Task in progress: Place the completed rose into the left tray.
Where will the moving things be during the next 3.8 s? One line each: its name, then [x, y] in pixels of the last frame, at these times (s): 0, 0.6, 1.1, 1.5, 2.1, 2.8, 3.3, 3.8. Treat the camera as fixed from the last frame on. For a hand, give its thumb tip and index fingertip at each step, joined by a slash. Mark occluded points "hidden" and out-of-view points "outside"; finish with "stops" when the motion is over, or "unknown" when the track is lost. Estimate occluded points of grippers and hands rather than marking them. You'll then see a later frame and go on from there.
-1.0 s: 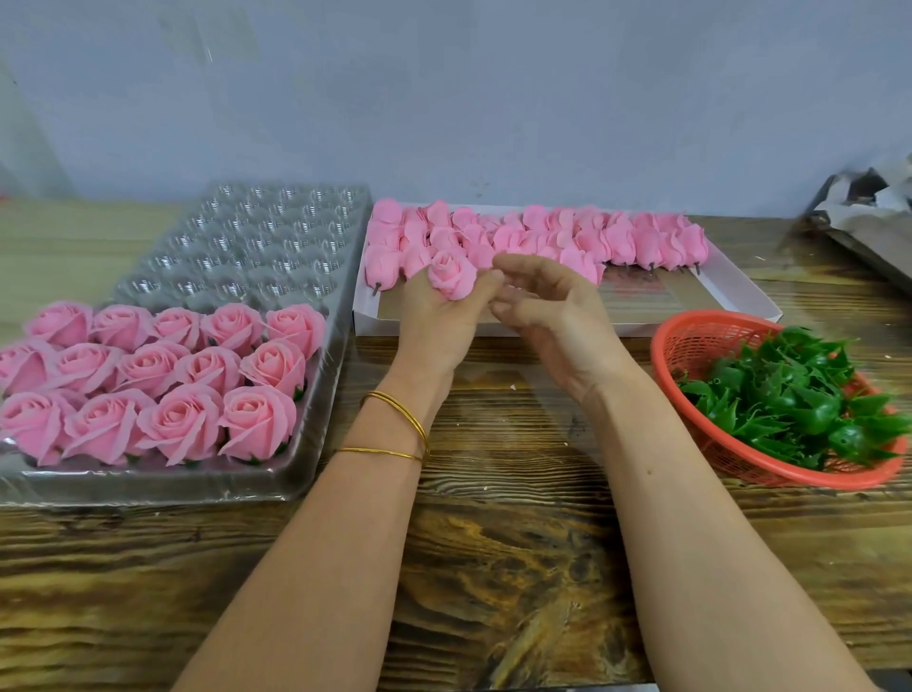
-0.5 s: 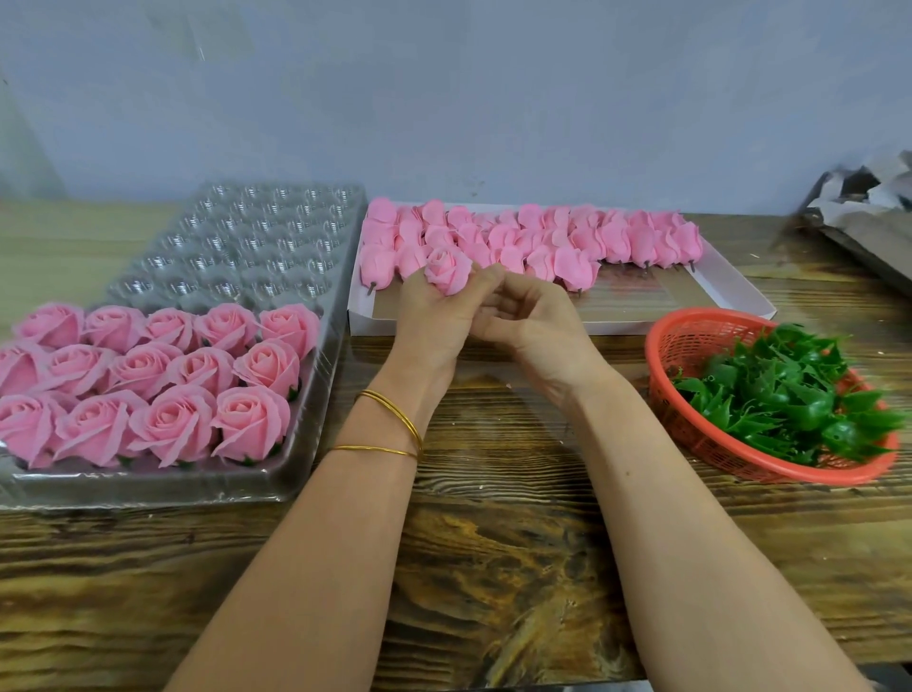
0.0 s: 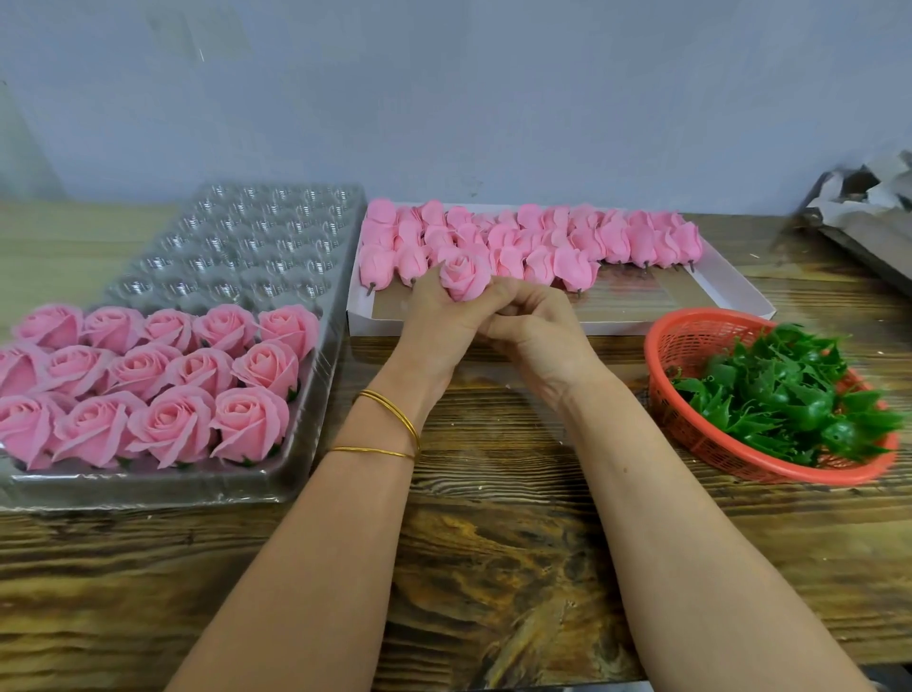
pink artificial rose: [465, 274] [471, 273] [475, 287] [469, 292] [454, 247] [305, 242] hidden hidden
left hand: [509, 291]/[505, 285] [507, 290]/[482, 233] [492, 275]/[487, 264] [482, 270]/[466, 290] [453, 243]/[452, 253] [306, 228]/[283, 247] [319, 279]/[292, 293] [363, 287]/[322, 305]
right hand: [467, 331]/[464, 308] [470, 338]/[467, 307] [483, 331]/[462, 308] [480, 335]/[467, 312] [452, 319]/[485, 264] [460, 306]/[487, 262] [465, 300]/[485, 261] [466, 301]/[481, 265]

